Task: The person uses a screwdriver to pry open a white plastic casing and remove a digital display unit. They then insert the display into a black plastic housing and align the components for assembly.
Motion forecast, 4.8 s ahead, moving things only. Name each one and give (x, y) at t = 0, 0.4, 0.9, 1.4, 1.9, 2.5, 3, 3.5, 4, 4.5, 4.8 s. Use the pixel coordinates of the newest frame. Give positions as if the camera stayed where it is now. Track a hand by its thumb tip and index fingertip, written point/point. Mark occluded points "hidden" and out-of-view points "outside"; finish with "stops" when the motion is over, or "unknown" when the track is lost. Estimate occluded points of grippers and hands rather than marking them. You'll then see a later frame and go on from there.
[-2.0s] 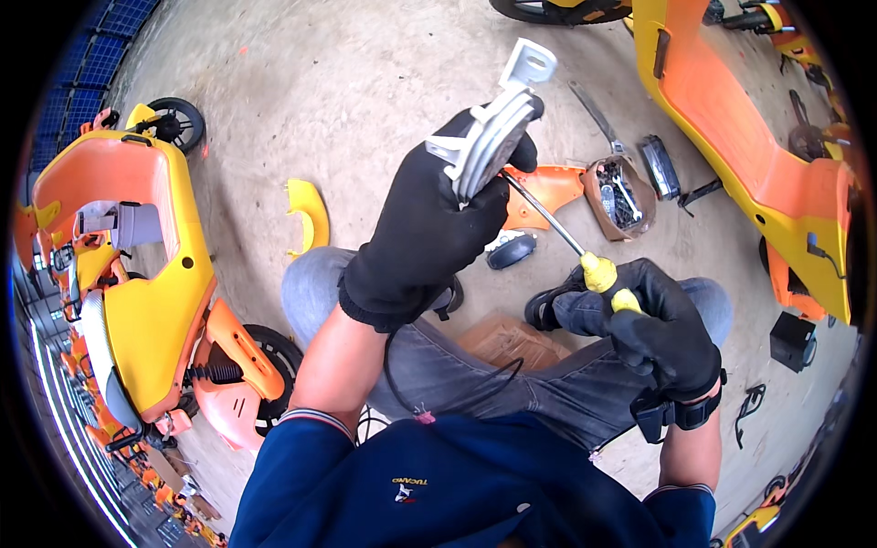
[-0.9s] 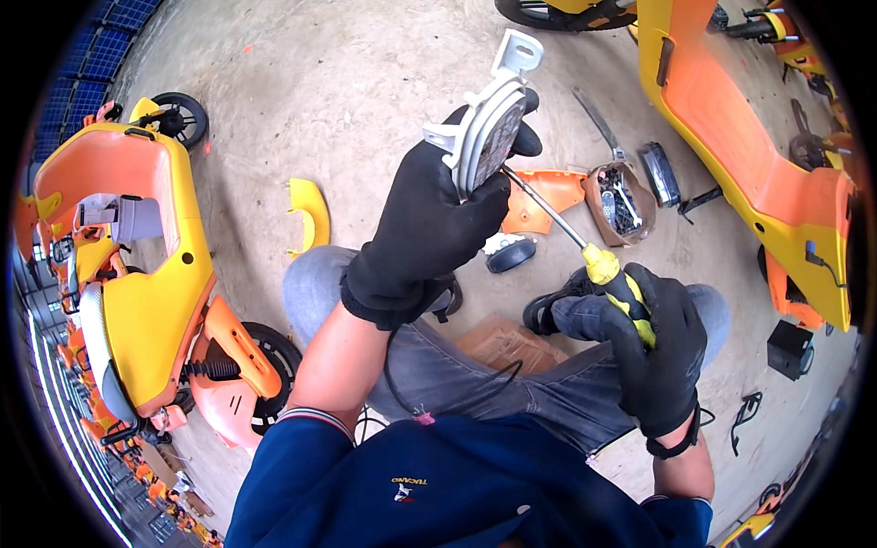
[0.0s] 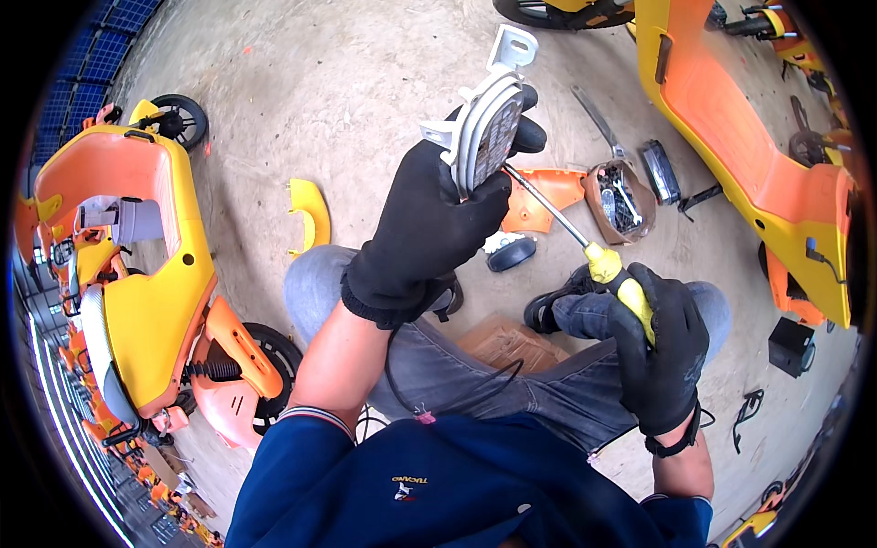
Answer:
white plastic display casing: (488, 130) (499, 143) (491, 133) (499, 146) (484, 131) (501, 152) (495, 137) (488, 133) (478, 131) (482, 135) (490, 143)
left hand: (500, 188)/(516, 101) (506, 197)/(523, 112) (503, 189)/(519, 105) (523, 197)/(527, 114) (516, 188)/(519, 99) (522, 204)/(530, 119) (518, 192)/(524, 100) (516, 188)/(521, 101) (508, 188)/(517, 95) (504, 191)/(514, 94) (498, 195)/(524, 112)
right hand: (610, 310)/(636, 273) (630, 298)/(611, 305) (609, 317)/(638, 274) (630, 315)/(621, 299) (618, 317)/(646, 275) (636, 302)/(616, 303) (624, 329)/(641, 284) (607, 321)/(637, 281) (621, 323)/(619, 285) (612, 324)/(630, 278) (612, 323)/(628, 283)

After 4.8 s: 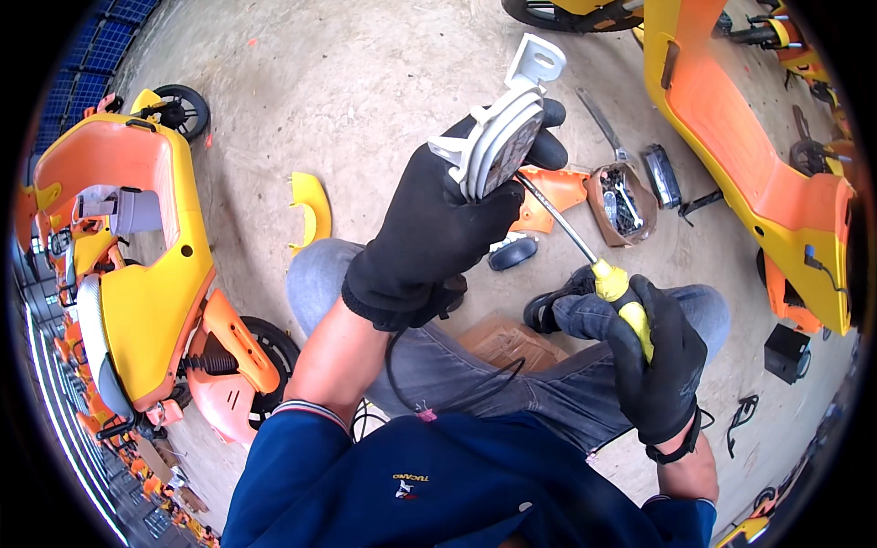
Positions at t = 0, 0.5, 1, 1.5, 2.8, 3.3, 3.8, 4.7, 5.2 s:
white plastic display casing: (504, 140) (489, 126) (495, 130) (493, 143) (490, 126) (490, 125) (452, 112) (442, 122) (435, 109)
yellow-handled screwdriver: (604, 273) (606, 266) (609, 267) (605, 270) (642, 232) (638, 232) (661, 188) (603, 223) (573, 259)
left hand: (511, 191)/(539, 111) (519, 189)/(531, 95) (524, 186)/(531, 96) (505, 192)/(540, 119) (433, 81)/(532, 99) (430, 81)/(528, 98) (391, 71)/(482, 71) (359, 61)/(446, 66) (389, 68)/(468, 75)
right hand: (617, 322)/(634, 283) (628, 323)/(632, 288) (624, 325)/(650, 282) (630, 311)/(619, 303) (636, 253)/(609, 240) (627, 255)/(606, 242) (656, 206)/(642, 188) (592, 203)/(591, 207) (563, 237)/(561, 250)

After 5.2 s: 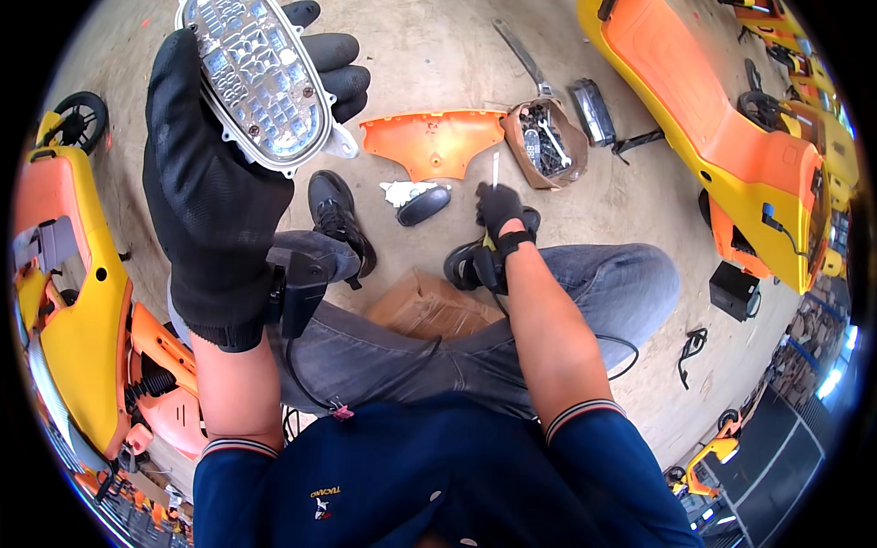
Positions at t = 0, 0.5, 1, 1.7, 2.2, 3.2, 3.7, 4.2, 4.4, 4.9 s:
white plastic display casing: (256, 75) (275, 81) (300, 77) (397, 85) (426, 93) (439, 96) (427, 101) (431, 104) (441, 99) (423, 107)
yellow-handled screwdriver: (493, 205) hidden hidden (591, 121) (569, 164) (605, 162) (594, 168) (580, 167) stops
black oval digital display panel: (532, 147) (532, 147) (531, 138) (527, 62) (83, 349) (135, 231) (60, 356) (132, 321) (133, 322) (138, 308)
left hand: (179, 46)/(307, 16) (203, 44)/(322, 22) (230, 40)/(348, 31) (337, 63)/(417, 41) (397, 114)/(398, 45) (418, 129)/(383, 39) (440, 155)/(384, 33) (371, 82)/(427, 38) (402, 87)/(424, 44) (382, 118)/(432, 39)
right hand: (480, 182)/(479, 196) (543, 156)/(546, 165) (537, 158)/(541, 167) (570, 90)/(561, 88) (504, 140)/(499, 123) (544, 125)/(534, 110) (527, 138)/(524, 117) (513, 140)/(512, 121) (509, 141)/(508, 122) (507, 137)/(503, 120)

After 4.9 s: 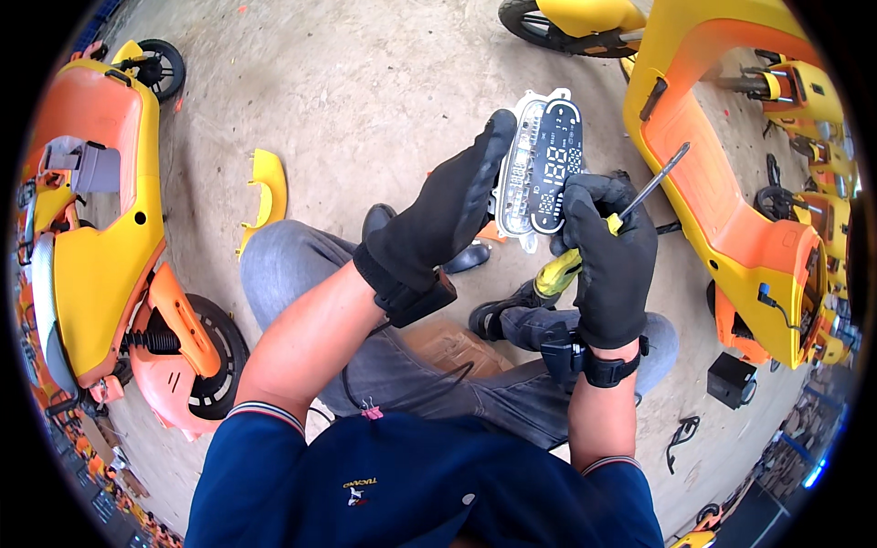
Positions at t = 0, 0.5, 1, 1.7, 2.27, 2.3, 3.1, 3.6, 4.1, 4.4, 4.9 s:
white plastic display casing: (529, 166) (530, 169) (531, 179) (533, 178) (536, 156) (534, 157) (502, 134) (509, 135) (517, 142) (517, 144) (540, 181)
yellow-handled screwdriver: (612, 223) (641, 228) (648, 244) (637, 260) (637, 262) (636, 262) (614, 264) (588, 258) (585, 262) (598, 259) (638, 251)
black oval digital display panel: (556, 166) (590, 160) (602, 174) (596, 198) (598, 200) (597, 200) (572, 211) (561, 212) (552, 229) (569, 214) (614, 200)
left hand: (509, 165)/(539, 122) (523, 199)/(525, 116) (527, 160)/(546, 135) (514, 130)/(547, 151) (513, 132)/(544, 147) (514, 133)/(543, 146) (492, 130)/(491, 130) (498, 119)/(488, 134) (499, 123)/(482, 108) (503, 131)/(492, 88) (520, 172)/(523, 139)
right hand: (574, 197)/(571, 187) (608, 196)/(605, 184) (615, 213)/(615, 200) (611, 231)/(606, 221) (608, 236)/(607, 226) (608, 237)/(606, 226) (590, 241)/(583, 230) (567, 236)/(560, 224) (556, 244)/(556, 233) (573, 238)/(570, 228) (622, 225)/(616, 215)

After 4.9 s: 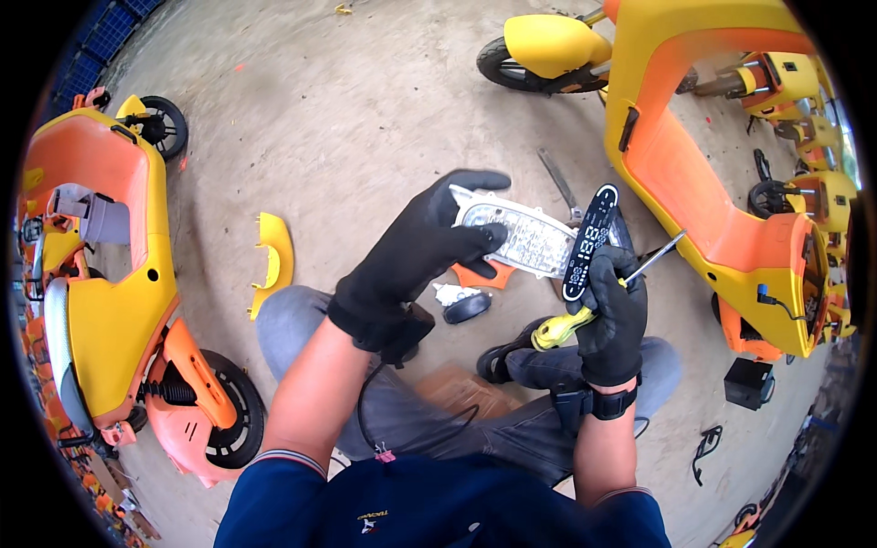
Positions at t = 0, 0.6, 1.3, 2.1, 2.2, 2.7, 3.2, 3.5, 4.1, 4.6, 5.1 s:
white plastic display casing: (517, 236) (534, 283) (536, 216) (542, 220) (542, 221) (543, 219) (545, 222) (544, 223) (547, 224) (547, 218) (552, 236)
yellow-handled screwdriver: (618, 285) (635, 276) (605, 272) (598, 273) (597, 273) (596, 275) (597, 277) (596, 278) (593, 280) (592, 285) (619, 269)
black oval digital display panel: (591, 241) (604, 233) (562, 222) (555, 220) (556, 221) (553, 221) (554, 222) (554, 224) (556, 223) (558, 223) (560, 246)
left hand: (496, 230)/(499, 198) (518, 312)/(547, 236) (521, 223)/(539, 189) (516, 223)/(543, 196) (523, 225)/(544, 190) (512, 226)/(530, 193) (508, 215)/(536, 196) (517, 221)/(537, 198) (526, 231)/(542, 198) (539, 274)/(540, 202) (539, 287)/(547, 217)
right hand: (599, 263)/(594, 254) (621, 255)/(612, 248) (582, 243)/(576, 227) (566, 246)/(567, 227) (565, 247)/(566, 228) (562, 249)/(565, 229) (560, 251)/(565, 230) (559, 253)/(565, 232) (557, 255)/(564, 233) (556, 260)/(565, 240) (590, 238)/(607, 202)

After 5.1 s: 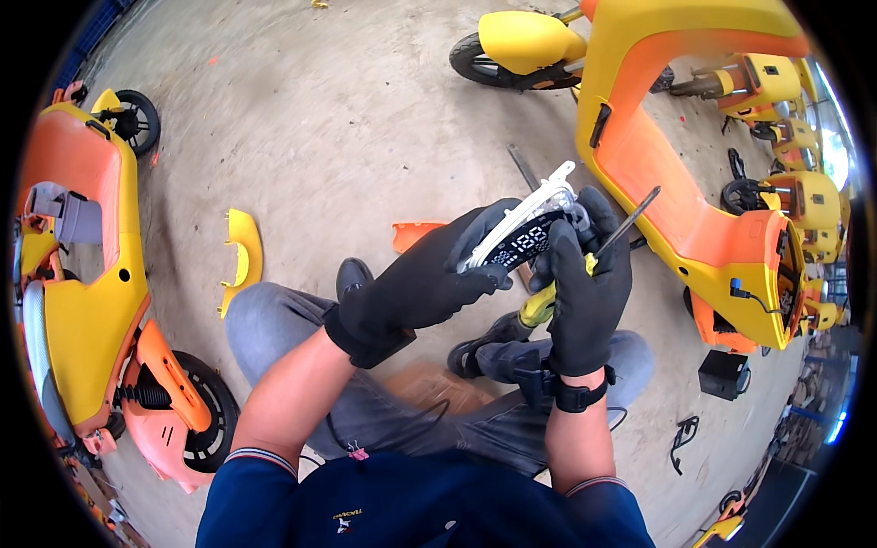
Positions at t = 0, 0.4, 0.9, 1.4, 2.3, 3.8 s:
white plastic display casing: (521, 230) (525, 236) (527, 237) (528, 240) (529, 243) (528, 263)
yellow-handled screwdriver: (589, 263) (606, 256) (612, 256) (612, 258) (611, 261) (597, 266)
black oval digital display panel: (529, 240) (533, 243) (532, 246) (533, 247) (533, 250) (533, 271)
left hand: (507, 281)/(516, 211) (513, 282)/(516, 212) (510, 284)/(515, 217) (514, 288)/(516, 220) (520, 295)/(517, 225) (499, 305)/(511, 243)
right hand: (559, 231)/(576, 196) (576, 226)/(573, 217) (583, 228)/(579, 221) (584, 229)/(582, 218) (582, 231)/(581, 224) (558, 248)/(562, 231)

